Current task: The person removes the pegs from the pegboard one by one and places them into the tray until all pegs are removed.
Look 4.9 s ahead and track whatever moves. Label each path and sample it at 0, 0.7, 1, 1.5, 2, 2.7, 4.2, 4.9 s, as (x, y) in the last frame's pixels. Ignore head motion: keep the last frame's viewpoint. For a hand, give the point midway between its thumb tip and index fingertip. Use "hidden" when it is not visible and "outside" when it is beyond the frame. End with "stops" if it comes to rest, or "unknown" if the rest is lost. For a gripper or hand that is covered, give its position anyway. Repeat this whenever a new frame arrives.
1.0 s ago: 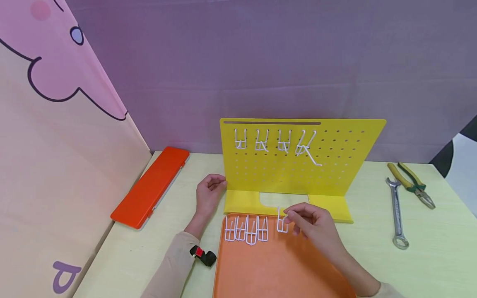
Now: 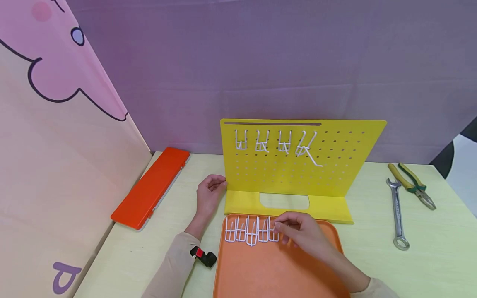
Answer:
long white wire peg hook: (305, 147) (305, 147) (305, 147) (305, 147) (305, 147) (305, 147) (301, 182) (299, 215)
right hand: (281, 222) (285, 218) (292, 207) (312, 186) (326, 165) (318, 162) (319, 188) (310, 202)

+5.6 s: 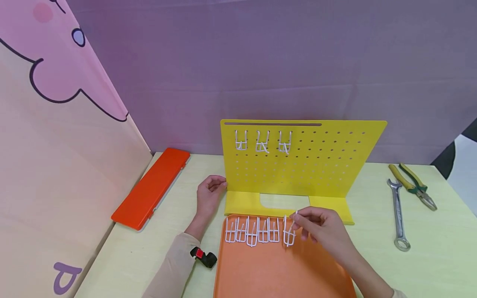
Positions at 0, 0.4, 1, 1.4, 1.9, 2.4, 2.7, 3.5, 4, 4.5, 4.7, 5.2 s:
white wire peg hook: (285, 144) (285, 144) (285, 144) (285, 144) (285, 144) (285, 144) (285, 144) (285, 143) (286, 143) (296, 159) (299, 169) (302, 193)
right hand: (299, 214) (297, 217) (295, 218) (297, 216) (304, 199) (299, 179) (300, 165) (291, 153) (293, 154) (306, 164) (309, 170) (313, 185)

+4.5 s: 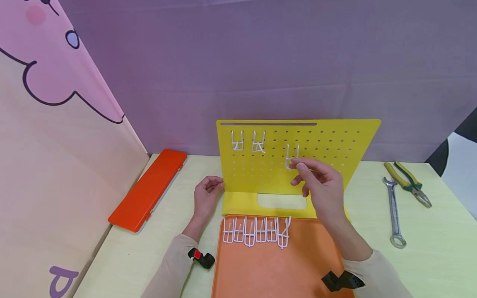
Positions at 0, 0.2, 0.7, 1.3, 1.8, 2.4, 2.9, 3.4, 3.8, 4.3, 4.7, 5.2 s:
white wire peg hook: (292, 159) (295, 168) (299, 192) (300, 212) (298, 228) (294, 233) stops
right hand: (302, 163) (305, 169) (310, 185) (308, 201) (304, 213) (300, 220) (298, 224) (300, 223) (303, 219) (306, 208) (303, 200) (297, 183)

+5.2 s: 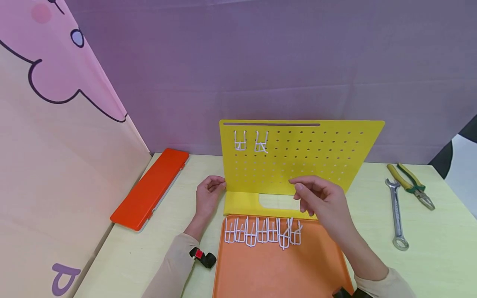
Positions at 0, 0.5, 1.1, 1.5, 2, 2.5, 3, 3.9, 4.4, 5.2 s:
white wire peg hook: (261, 143) (261, 143) (261, 143) (261, 143) (261, 143) (262, 144) (276, 153) (303, 175) (310, 197) (310, 229)
right hand: (299, 184) (284, 166) (271, 151) (268, 151) (268, 152) (268, 157) (283, 165) (311, 185) (318, 198) (317, 218)

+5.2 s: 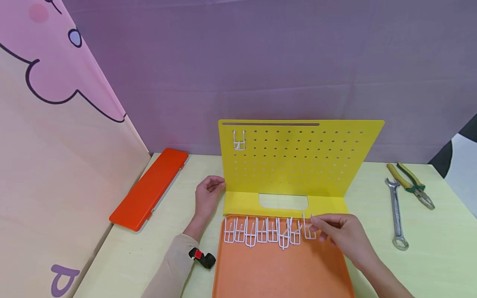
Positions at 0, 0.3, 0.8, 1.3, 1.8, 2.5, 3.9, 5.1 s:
white wire peg hook: (239, 142) (239, 142) (239, 142) (239, 142) (239, 142) (239, 142) (239, 140) (270, 176)
right hand: (317, 218) (315, 221) (313, 224) (314, 222) (312, 207) (285, 180) (243, 149) (280, 164)

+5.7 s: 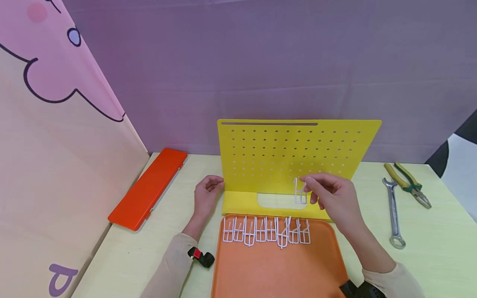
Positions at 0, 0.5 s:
white wire peg hook: (300, 193) (312, 213)
right hand: (309, 180) (321, 198)

